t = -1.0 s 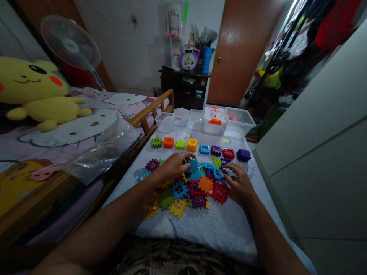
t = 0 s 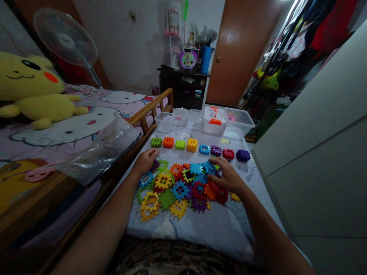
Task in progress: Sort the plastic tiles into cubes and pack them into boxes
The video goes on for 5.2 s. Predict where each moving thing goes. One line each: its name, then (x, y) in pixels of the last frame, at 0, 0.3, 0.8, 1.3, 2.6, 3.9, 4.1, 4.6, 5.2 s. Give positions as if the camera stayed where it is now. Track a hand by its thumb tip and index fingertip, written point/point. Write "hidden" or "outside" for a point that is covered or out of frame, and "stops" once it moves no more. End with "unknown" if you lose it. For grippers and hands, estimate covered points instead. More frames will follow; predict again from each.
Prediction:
solid light blue tile: (196, 168) (195, 165) (194, 168) (200, 177) (200, 177) (200, 177) (200, 177) (198, 177) (220, 162)
light blue window tile: (208, 167) (201, 165) (200, 167) (201, 157) (204, 147) stops
right hand: (210, 175)/(207, 162) (197, 172)/(193, 161) (196, 175)/(192, 160) (201, 163)/(198, 149) (208, 152)/(207, 141) (217, 174)/(212, 161) (209, 175)/(206, 166) (202, 178)/(197, 174) (223, 158)/(223, 154)

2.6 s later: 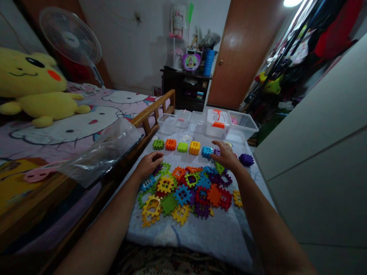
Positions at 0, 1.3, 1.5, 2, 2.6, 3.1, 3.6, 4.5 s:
solid light blue tile: (204, 181) (204, 181) (204, 181) (202, 181) (224, 166) (219, 170) stops
right hand: (212, 156)/(210, 144) (219, 178)/(215, 165) (213, 179)/(209, 170) (205, 183)/(200, 178) (227, 163)/(227, 158) (222, 169)/(222, 166) (221, 180)/(218, 166) (218, 174)/(219, 166)

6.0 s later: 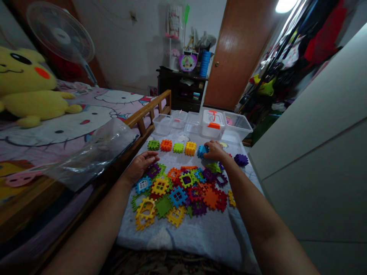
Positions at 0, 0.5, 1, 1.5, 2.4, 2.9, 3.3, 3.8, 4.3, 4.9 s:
purple window tile: (209, 176) (209, 176) (209, 176) (211, 175) (228, 169) (233, 175) (232, 176) (232, 178) (231, 179) (235, 176)
purple open frame tile: (221, 180) (221, 180) (221, 180) (221, 180) (221, 180) (221, 180) (220, 179) (225, 181) (229, 181) (242, 174)
right hand: (204, 155)/(205, 147) (204, 157)/(203, 146) (204, 157)/(204, 144) (209, 181)/(209, 175) (232, 168)/(231, 165) (236, 172)/(236, 169) (217, 184)/(222, 177) (224, 179)/(221, 178) (226, 181)/(226, 175) (240, 177)/(240, 169)

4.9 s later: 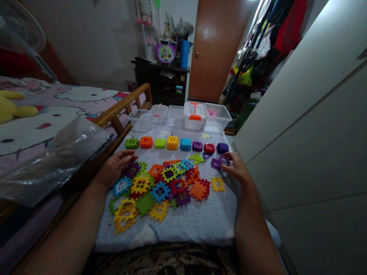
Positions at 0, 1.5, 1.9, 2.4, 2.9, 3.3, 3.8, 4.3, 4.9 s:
purple window tile: (217, 163) (198, 146) (197, 145) (197, 145) hidden hidden hidden hidden hidden
purple open frame tile: (222, 160) (201, 143) (199, 143) stops
orange triangle tile: (193, 174) (193, 174) (193, 174) (193, 174) (193, 174) (207, 168) stops
solid orange square tile: (198, 190) (198, 190) (198, 190) (198, 190) (198, 190) (198, 190) (198, 190) (196, 189) (187, 168)
left hand: (133, 157)/(133, 153) (134, 158)/(135, 154) (135, 158)/(135, 154) (135, 158)/(135, 154) (135, 158)/(135, 154) (135, 158)/(135, 154) (135, 158)/(135, 154) (137, 159)/(137, 155) (159, 165)/(160, 154)
right hand: (221, 164)/(221, 157) (202, 149)/(202, 140) (198, 148)/(198, 141) (202, 160)/(200, 154) (197, 172)/(196, 169) (211, 163)/(210, 160) (210, 167)/(210, 165) (199, 198)/(199, 185) (191, 176)/(188, 163)

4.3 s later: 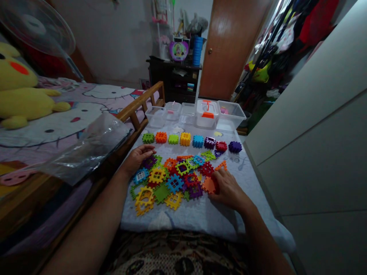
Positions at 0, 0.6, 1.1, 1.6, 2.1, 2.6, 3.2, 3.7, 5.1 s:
solid orange square tile: (209, 184) (202, 163) (193, 166) (161, 135) stops
left hand: (155, 152)/(154, 149) (175, 159)/(176, 149) (190, 172)/(195, 159) (159, 138)/(162, 130) (159, 141)/(163, 131) (161, 140)/(163, 130) (156, 154)/(154, 151) stops
right hand: (211, 193)/(211, 181) (204, 171)/(202, 159) (197, 172)/(196, 157) (218, 158)/(218, 154) (221, 157)/(220, 155) (225, 156)/(224, 154) (220, 169)/(219, 163) (212, 169)/(211, 161) (205, 173)/(206, 166)

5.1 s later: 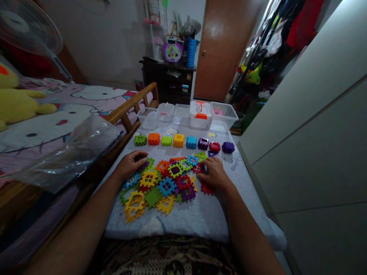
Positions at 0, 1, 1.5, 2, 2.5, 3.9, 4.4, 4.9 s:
red square tile: (201, 169) (202, 167) (202, 168) (216, 161) (215, 162) (215, 143) stops
right hand: (198, 174)/(199, 167) (206, 162)/(202, 162) (200, 172)/(203, 163) (215, 164)/(217, 155) (212, 167)/(213, 157) (214, 148)/(215, 140) (214, 149)/(214, 140) (214, 160)/(209, 157)

